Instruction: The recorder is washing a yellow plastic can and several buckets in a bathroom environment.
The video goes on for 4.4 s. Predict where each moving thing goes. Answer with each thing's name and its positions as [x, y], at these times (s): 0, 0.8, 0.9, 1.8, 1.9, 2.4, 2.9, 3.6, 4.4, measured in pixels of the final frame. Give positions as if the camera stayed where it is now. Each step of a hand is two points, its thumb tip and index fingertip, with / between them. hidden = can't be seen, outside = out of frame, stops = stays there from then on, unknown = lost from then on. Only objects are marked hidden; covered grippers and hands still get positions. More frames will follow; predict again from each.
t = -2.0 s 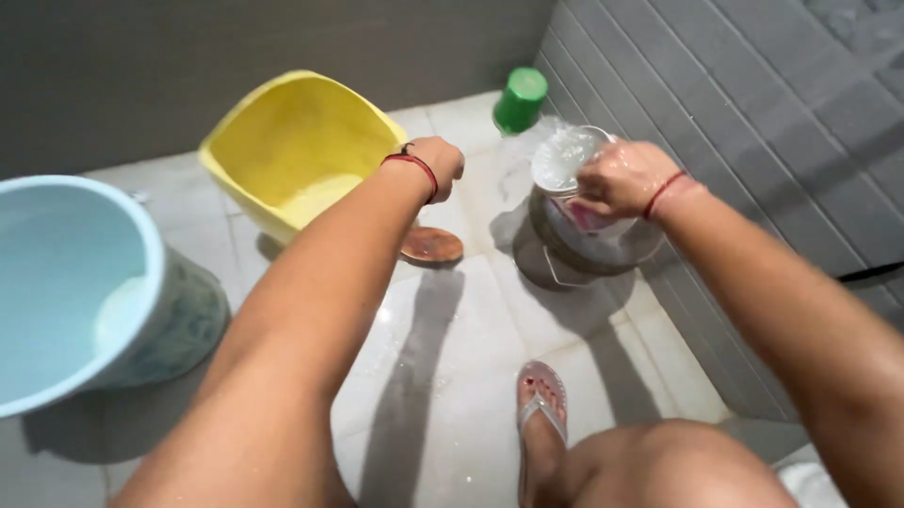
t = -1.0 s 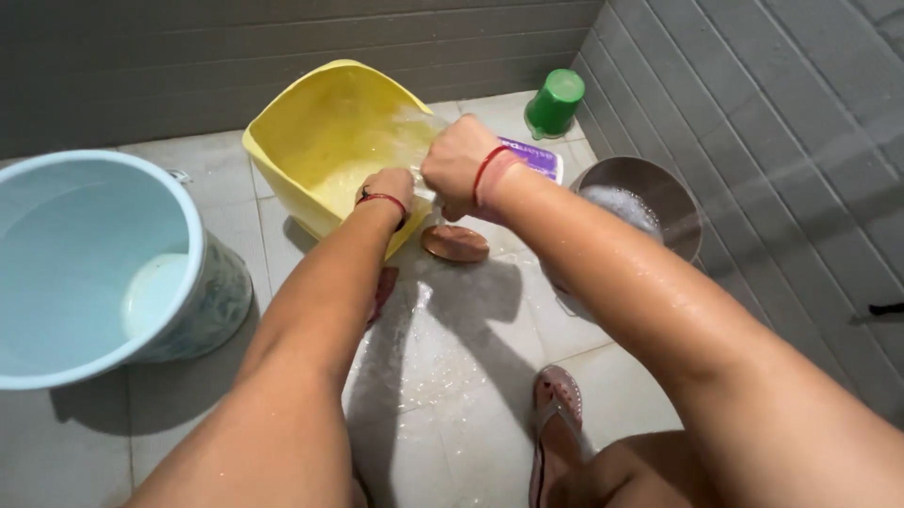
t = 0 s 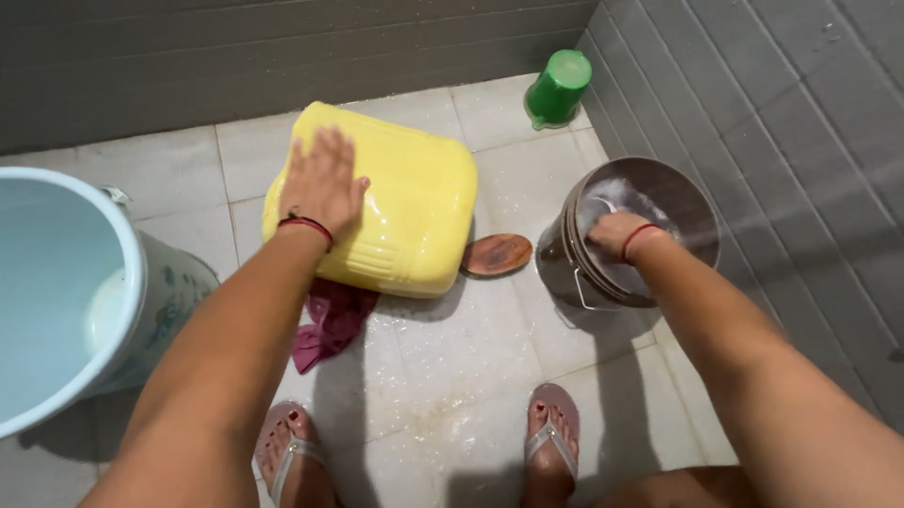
yellow plastic can: [379, 200] [379, 213] [383, 212] [405, 212] [405, 209] [358, 201] [348, 207] [335, 214] [335, 214]
small white tub with pink label: [610, 226] [512, 269] [511, 259] [581, 161] [606, 160] [642, 256] [614, 237] [535, 244] [491, 281]
left hand: [370, 182]/[337, 130] [440, 267]/[435, 194] [413, 223]/[373, 164] [357, 250]/[354, 228] [356, 210]/[349, 203] [292, 185]/[250, 219] [293, 188]/[234, 172] [453, 193]/[452, 185] [369, 216]/[372, 219]
right hand: [591, 245]/[589, 242] [463, 218]/[502, 225] [470, 223]/[509, 224] [599, 117]/[577, 146] [633, 111]/[605, 141] [615, 241]/[636, 219] [601, 263]/[606, 259] [506, 201]/[527, 188] [426, 260]/[464, 227]

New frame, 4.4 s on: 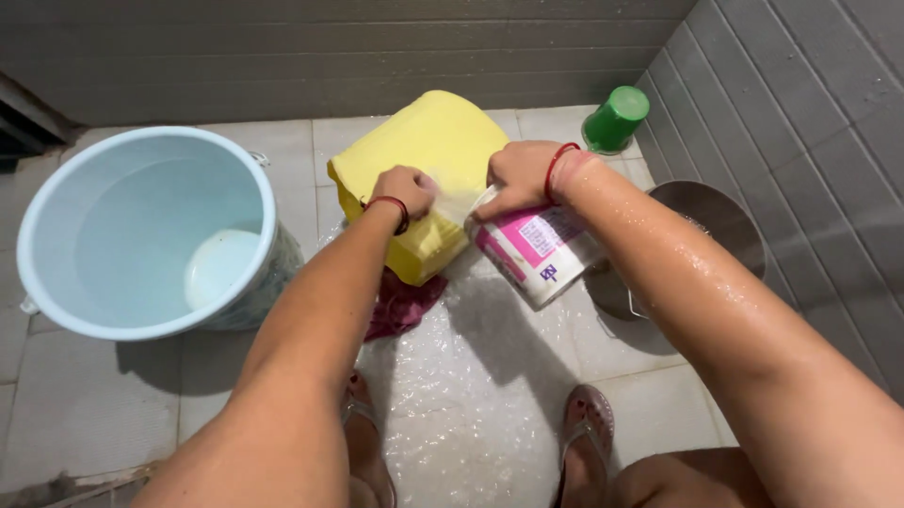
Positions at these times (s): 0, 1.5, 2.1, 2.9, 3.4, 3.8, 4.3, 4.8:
yellow plastic can: [421, 172] [478, 210] [460, 161] [471, 166] [472, 166] [473, 69] [481, 76] [490, 115]
small white tub with pink label: [534, 247] [690, 116] [657, 211] [659, 194] [598, 186] [672, 125] [644, 79] [681, 51]
left hand: [427, 190]/[428, 194] [386, 122]/[384, 155] [389, 149]/[359, 175] [425, 146]/[399, 161] [426, 111]/[415, 149] [357, 90]/[392, 102] [379, 121]/[418, 119] [406, 98]/[427, 119]
right hand: [480, 219]/[514, 199] [704, 113]/[665, 128] [615, 244]/[620, 212] [616, 183]/[657, 179] [571, 158]/[604, 157] [681, 87]/[720, 110] outside/[622, 31] [736, 60]/[696, 68]

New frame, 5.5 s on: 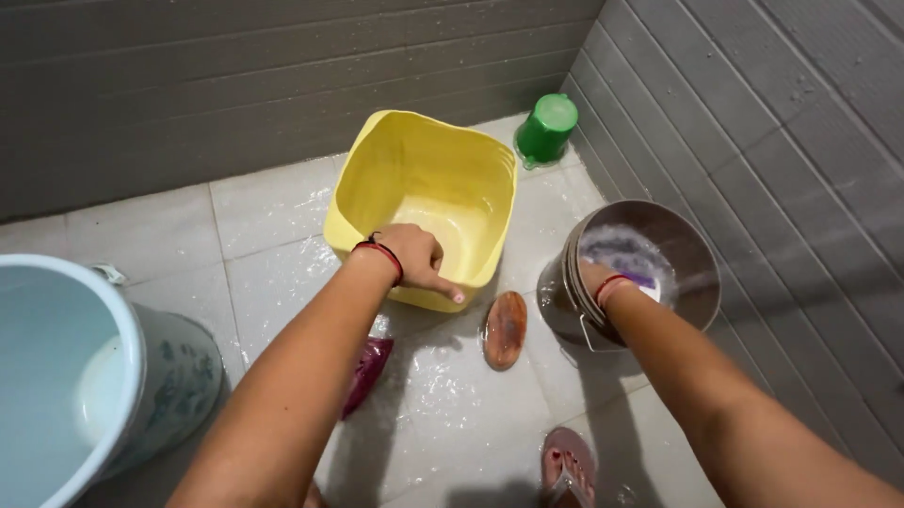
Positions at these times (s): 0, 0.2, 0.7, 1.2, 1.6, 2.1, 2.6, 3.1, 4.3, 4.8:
yellow plastic can: [424, 209] [416, 223] [386, 313] [386, 313] [386, 313] [386, 313] [410, 366] [418, 264] [434, 265] [441, 264]
small white tub with pink label: [631, 282] [614, 274] [617, 266] [493, 298] [544, 268] [651, 329] stops
left hand: [454, 303]/[424, 280] [441, 312]/[431, 287] [440, 262]/[427, 256] [439, 239]/[446, 232] [435, 218]/[420, 220] [363, 230]/[329, 233] [248, 189]/[272, 229] [218, 185]/[315, 236] [356, 265]/[345, 267] [348, 295]/[332, 281]
right hand: [572, 290]/[567, 273] [584, 302]/[578, 297] [606, 256]/[624, 230] [491, 193]/[481, 215] [550, 167]/[545, 190] [479, 331]/[448, 271] [488, 151]/[482, 175] [548, 181]/[525, 189] [487, 303]/[489, 284] [492, 291]/[480, 283]

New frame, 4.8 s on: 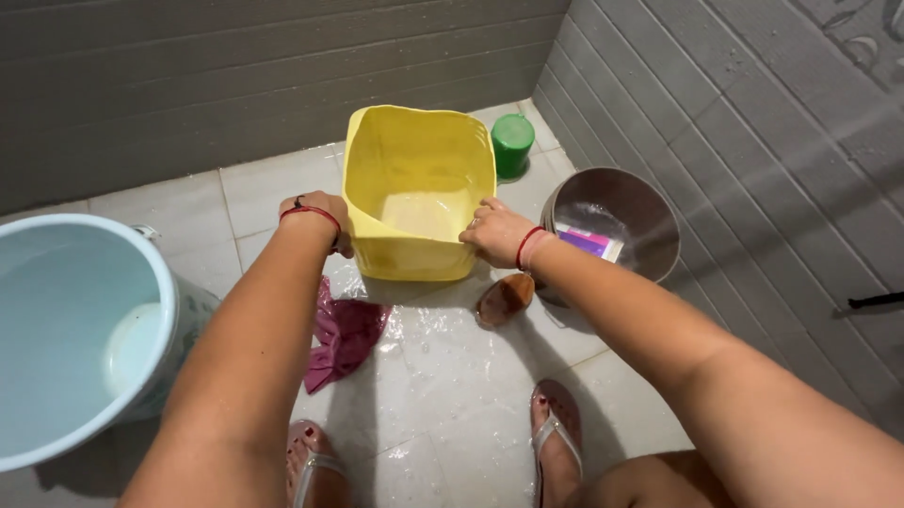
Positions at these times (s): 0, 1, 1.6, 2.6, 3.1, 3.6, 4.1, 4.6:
yellow plastic can: [420, 193] outside [762, 267] hidden hidden hidden hidden hidden
left hand: [347, 254]/[332, 243] [260, 47]/[289, 106] [549, 133]/[551, 192] unknown
right hand: [478, 249]/[466, 244] outside [797, 305]/[734, 282] outside outside outside unknown

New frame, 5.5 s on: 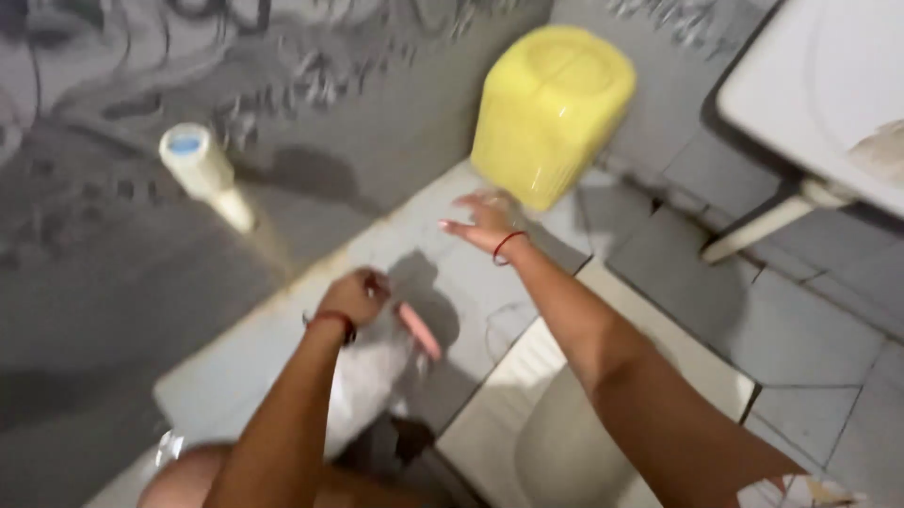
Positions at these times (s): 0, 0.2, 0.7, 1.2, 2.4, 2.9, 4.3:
clear plastic jar with pink lid: [370, 374] [395, 342] [380, 358] outside hidden hidden hidden
left hand: [392, 297]/[385, 284] [405, 266]/[397, 254] [388, 291]/[362, 262] [31, 501]/[30, 504] unknown
right hand: [451, 228]/[459, 205] [435, 268]/[435, 263] [423, 251]/[421, 226] outside/[56, 484] unknown

